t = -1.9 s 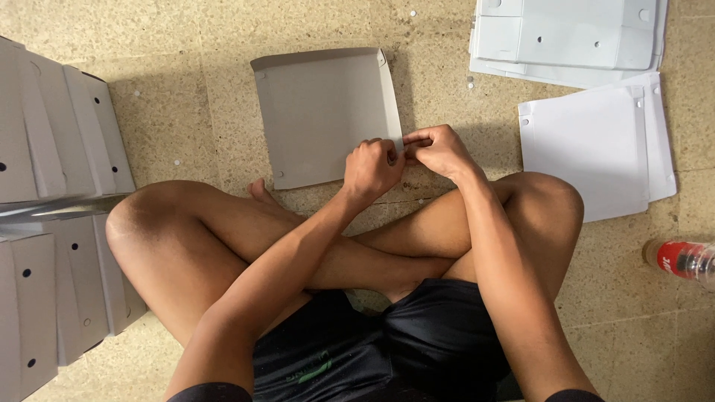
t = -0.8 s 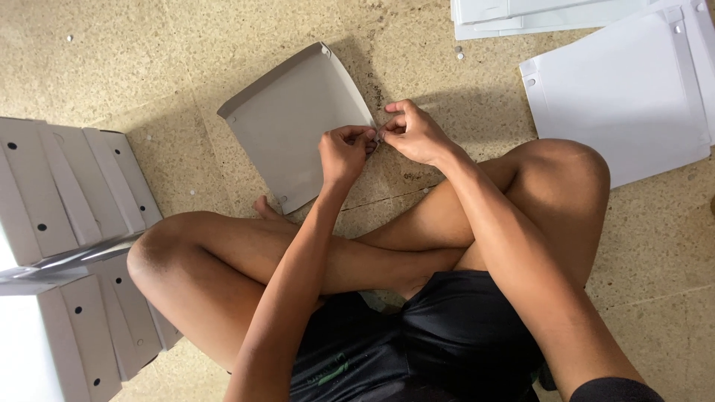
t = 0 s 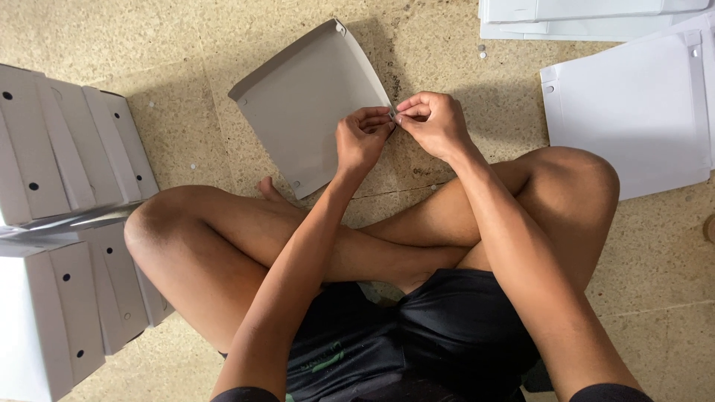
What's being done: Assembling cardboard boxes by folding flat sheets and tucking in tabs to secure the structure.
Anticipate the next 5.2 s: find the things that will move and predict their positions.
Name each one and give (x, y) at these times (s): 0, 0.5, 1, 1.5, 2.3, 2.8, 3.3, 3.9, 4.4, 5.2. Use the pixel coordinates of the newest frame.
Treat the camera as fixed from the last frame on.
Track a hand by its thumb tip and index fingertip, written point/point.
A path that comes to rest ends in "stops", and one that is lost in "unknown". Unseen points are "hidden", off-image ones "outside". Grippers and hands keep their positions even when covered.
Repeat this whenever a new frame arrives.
right hand: (402, 122)/(399, 112) (399, 121)/(401, 105) (398, 118)/(404, 101) (402, 108)/(408, 92) (400, 122)/(401, 96) (402, 116)/(402, 104) (400, 119)/(399, 101) (400, 124)/(403, 113) (403, 125)/(397, 105) (390, 131)/(392, 122)

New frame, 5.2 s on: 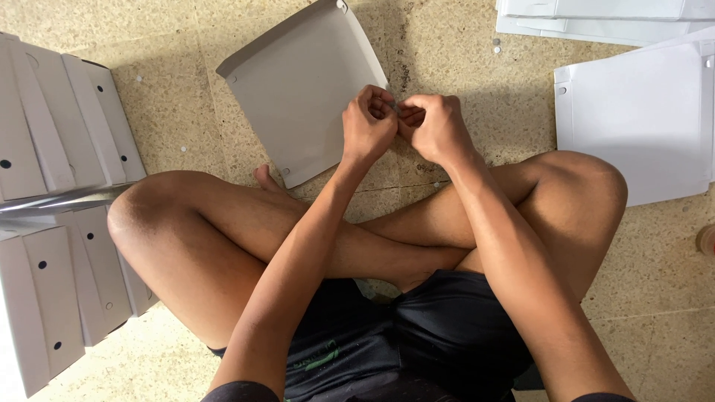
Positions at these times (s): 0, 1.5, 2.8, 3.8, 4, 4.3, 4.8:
partly folded grey cardboard box lid: (308, 92) (309, 110) (313, 112) (325, 130) stops
left hand: (384, 114)/(391, 106) (388, 111)/(389, 118) (393, 95)/(397, 83) (391, 88)/(397, 79) (389, 85)/(396, 79) (382, 83)/(394, 88) (374, 82)/(390, 84)
right hand: (396, 120)/(399, 110) (398, 113)/(400, 113) (405, 110)/(405, 101) (406, 94)/(401, 80) (403, 95)/(399, 83) (402, 98)/(397, 87) (399, 102)/(400, 92)

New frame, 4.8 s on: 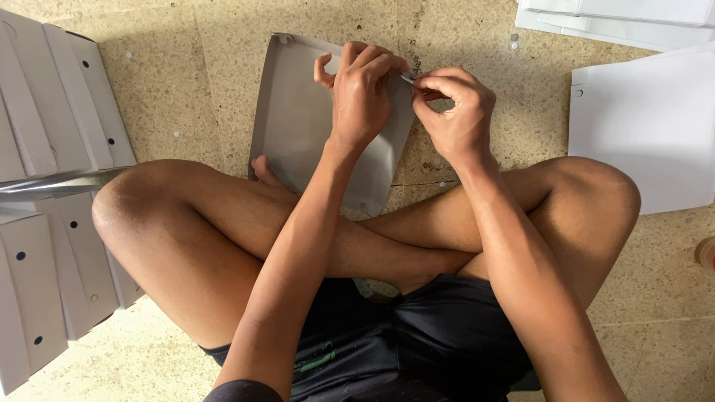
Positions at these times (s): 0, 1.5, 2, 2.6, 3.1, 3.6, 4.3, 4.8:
partly folded grey cardboard box lid: (330, 121) (337, 114) (338, 60) (352, 54) (324, 63) (322, 70) (326, 63) (334, 68)
left hand: (389, 69)/(407, 72) (405, 63)/(387, 25) (410, 111)/(413, 90) (387, 129)/(394, 118) (375, 129)/(375, 116) (371, 123)/(371, 113) (376, 132)/(379, 129) (375, 141)/(389, 122)
right hand: (415, 93)/(417, 82) (437, 81)/(430, 75) (429, 81)/(410, 103) (405, 121)/(408, 117) (388, 131)/(392, 101) (384, 127)/(378, 115) (380, 126)/(388, 121) (385, 129)/(394, 127)

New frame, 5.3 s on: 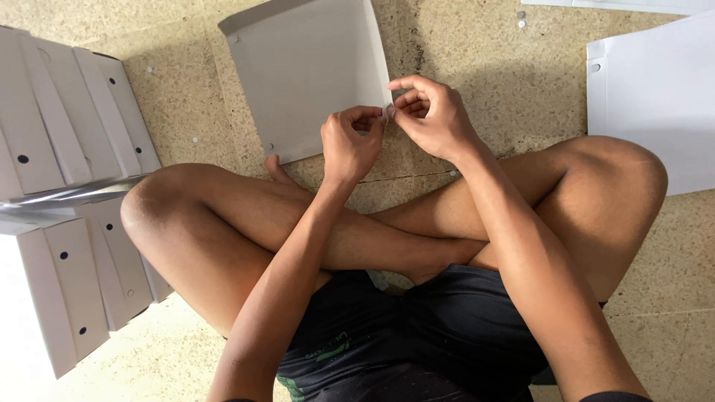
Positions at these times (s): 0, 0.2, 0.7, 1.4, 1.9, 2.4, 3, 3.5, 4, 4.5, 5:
partly folded grey cardboard box lid: (309, 76) (309, 77) (311, 80) (307, 83) (304, 83) (300, 83) (312, 85) (313, 83) (354, 69) (325, 53) (329, 51)
left hand: (376, 121)/(381, 114) (378, 125)/(379, 121) (377, 114)/(379, 109) (377, 114)/(376, 110) (377, 113)/(378, 107) (374, 118)/(374, 104) (379, 130)/(390, 123) (376, 123)/(378, 104) (352, 171)/(349, 123) (382, 126)/(382, 124) (393, 148)/(386, 106)
right hand: (394, 115)/(389, 89) (401, 115)/(397, 81) (390, 116)/(393, 89) (390, 119)/(395, 82) (389, 119)/(391, 91) (387, 114)/(392, 83) (392, 127)/(391, 111) (391, 123)/(394, 97) (446, 59)/(447, 40) (396, 109)/(398, 96) (402, 109)/(404, 93)

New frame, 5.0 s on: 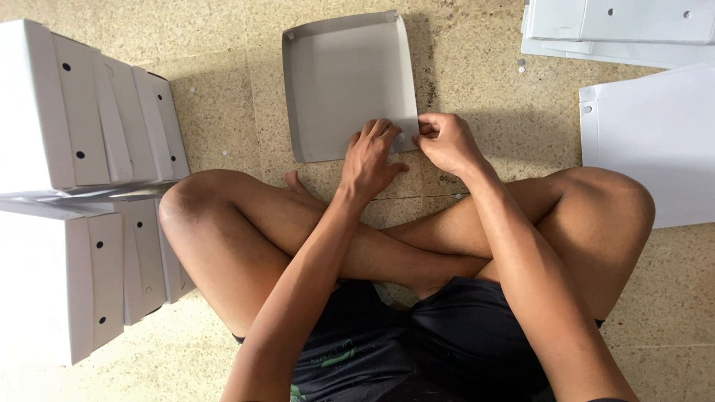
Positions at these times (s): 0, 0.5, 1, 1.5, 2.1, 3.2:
partly folded grey cardboard box lid: (351, 86) (345, 108) (345, 117) (343, 117) (345, 142) (347, 144)
left hand: (402, 172)/(398, 135) (394, 150)/(397, 142) (404, 162)/(405, 140) (399, 142)/(402, 130) (407, 127)/(405, 125) (409, 121)/(412, 113)
right hand: (412, 139)/(414, 126) (409, 132)/(420, 116) (412, 130)/(423, 117) (418, 130)/(420, 117) (416, 129)/(419, 112) (425, 118)/(437, 97)

